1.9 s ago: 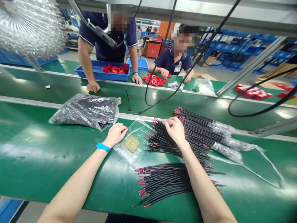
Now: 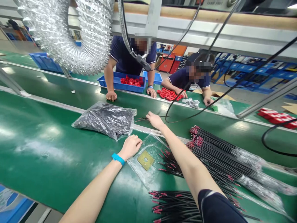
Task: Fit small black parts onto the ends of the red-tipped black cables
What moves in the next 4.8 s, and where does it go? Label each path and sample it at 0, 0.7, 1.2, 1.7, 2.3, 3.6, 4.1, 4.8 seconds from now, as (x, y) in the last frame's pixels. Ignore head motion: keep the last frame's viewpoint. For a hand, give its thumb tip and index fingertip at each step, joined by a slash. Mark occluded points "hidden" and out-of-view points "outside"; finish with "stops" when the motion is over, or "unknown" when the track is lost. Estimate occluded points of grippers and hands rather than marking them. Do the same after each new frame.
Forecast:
red-tipped black cable with fitted part: (148, 118) (144, 133) (152, 162) (155, 166) (151, 156) (149, 160) (156, 166) (156, 164)
red-tipped black cable with fitted part: (153, 118) (163, 131) (169, 155) (164, 158) (160, 160) (152, 160) (164, 162) (161, 161)
red-tipped black cable with fitted part: hidden hidden hidden hidden hidden (193, 176) (171, 158) (166, 157)
left hand: (142, 142)/(142, 145) (144, 138)/(144, 133) (145, 139)/(146, 139) (148, 141)/(150, 143) (147, 141)/(150, 141) (141, 137)/(144, 137) (147, 141)/(149, 143) (146, 141)/(148, 145)
right hand: (148, 119)/(147, 119) (144, 131)/(144, 130) (154, 149)/(154, 150) (149, 143)/(148, 153) (148, 144)/(145, 151) (181, 172)/(181, 172) (153, 144)/(154, 153) (148, 142)/(148, 148)

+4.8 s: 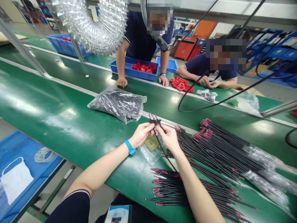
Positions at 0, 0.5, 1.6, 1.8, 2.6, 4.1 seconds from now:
red-tipped black cable with fitted part: (161, 147) (161, 146) (158, 144) (161, 147) (160, 144) (154, 130)
red-tipped black cable with fitted part: (167, 144) (165, 144) (161, 142) (164, 143) (166, 143) (204, 151)
red-tipped black cable with fitted part: (173, 141) (171, 142) (162, 143) (165, 144) (169, 142) (205, 153)
red-tipped black cable with fitted part: hidden hidden (195, 155) (196, 154) (173, 137) (207, 151)
left hand: (155, 125)/(156, 129) (154, 125)/(156, 129) (152, 122)/(153, 122) (152, 122)/(154, 123) (153, 123)/(153, 125) (135, 111)/(138, 112)
right hand: (156, 126)/(156, 132) (155, 126)/(155, 132) (181, 148)/(182, 149) (180, 147)/(181, 149) (156, 122)/(155, 123) (190, 144)/(190, 146)

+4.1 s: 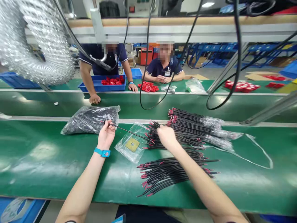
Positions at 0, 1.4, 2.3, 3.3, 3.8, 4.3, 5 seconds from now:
red-tipped black cable with fitted part: (130, 132) (144, 109) stops
red-tipped black cable: hidden (176, 156) (155, 149) (163, 149) (160, 149) (161, 148) (163, 150)
left hand: (108, 121)/(110, 121) (107, 127)/(108, 125) (103, 127)/(105, 125) (107, 130)/(109, 130) (112, 129)/(113, 124) (114, 130)/(113, 127) (113, 131)/(113, 130)
right hand: (158, 132)/(160, 133) (159, 152)/(155, 153) (140, 145)/(139, 147) (148, 144)/(147, 142) stops

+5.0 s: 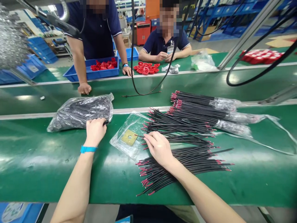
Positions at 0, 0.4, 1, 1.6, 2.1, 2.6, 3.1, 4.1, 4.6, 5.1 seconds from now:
small black plastic part: (105, 123) (128, 126) (136, 132) (136, 132) (136, 132) (137, 132) (140, 136) (145, 141) (143, 138) (143, 141)
left hand: (105, 124)/(106, 122) (127, 127)/(127, 121) (139, 135)/(140, 128) (137, 135)/(140, 130) (137, 135)/(140, 131) (136, 134)/(140, 130) (141, 140)/(141, 134) (142, 142)/(148, 138) (141, 140)/(138, 122) (141, 142)/(140, 124)
right hand: (146, 139)/(144, 136) (147, 140)/(145, 136) (147, 139)/(145, 142) (148, 137)/(146, 140) (148, 138)/(146, 141) (149, 138)/(146, 135) (147, 140)/(146, 137) (146, 140)/(146, 147) (147, 140)/(144, 139) (146, 142)/(146, 148)

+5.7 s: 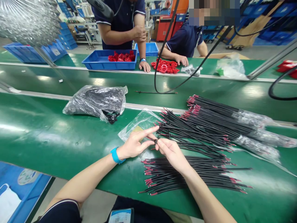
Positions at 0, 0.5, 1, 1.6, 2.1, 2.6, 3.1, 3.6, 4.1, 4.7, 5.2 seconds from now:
red-tipped black cable: (175, 152) (176, 150) (179, 149) (195, 136) hidden hidden hidden hidden hidden hidden hidden
small black plastic part: (156, 141) (155, 139) (158, 138) (170, 122) hidden hidden hidden hidden hidden hidden hidden
red-tipped black cable: hidden hidden hidden hidden hidden (189, 165) (171, 142) (171, 143) (176, 145) (175, 149) (177, 152)
small black plastic part: hidden hidden hidden hidden hidden (120, 113) (126, 114) (133, 119) (144, 125) (146, 133) (154, 140)
left hand: (154, 143)/(159, 127) (153, 141)/(155, 124) (140, 126)/(141, 123) (113, 115)/(111, 117) (117, 114)/(118, 108) (121, 115)/(123, 113) (127, 117)/(127, 114) (135, 121)/(135, 117) (144, 130)/(145, 124) (147, 137)/(147, 132) (156, 144)/(153, 139)
right hand: (158, 140)/(157, 150) (158, 142)/(155, 140) (161, 142)/(158, 137) (175, 128)/(170, 122) (169, 141)/(168, 137) (164, 158)/(165, 163) (155, 135)/(151, 132) (154, 136)/(152, 135) (160, 136)/(157, 134) (160, 141)/(154, 137) (159, 141)/(155, 143)

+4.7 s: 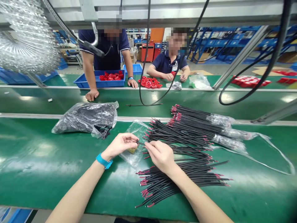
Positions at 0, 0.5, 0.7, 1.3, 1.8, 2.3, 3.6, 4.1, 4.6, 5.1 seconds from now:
small black plastic part: (137, 141) (144, 147) (144, 149) (143, 145) (144, 147) (144, 144) hidden hidden hidden hidden
red-tipped black cable: hidden hidden hidden hidden hidden hidden (175, 171) (176, 160) (171, 164) (162, 145)
left hand: (138, 145)/(138, 140) (146, 151)/(144, 147) (148, 152)/(147, 149) (145, 149)/(144, 145) (146, 150)/(145, 147) (144, 149)/(145, 140) (105, 132)/(106, 134) (106, 131)/(107, 131) (108, 129)/(111, 125) (110, 127)/(113, 123)
right hand: (150, 148)/(145, 144) (149, 148)/(146, 150) (147, 148)/(146, 155) (147, 148)/(144, 147) (146, 147)/(145, 151) (147, 148)/(145, 146) (151, 172)/(153, 170) (156, 155)/(155, 155) (154, 161)/(149, 157) (145, 141)/(140, 137)

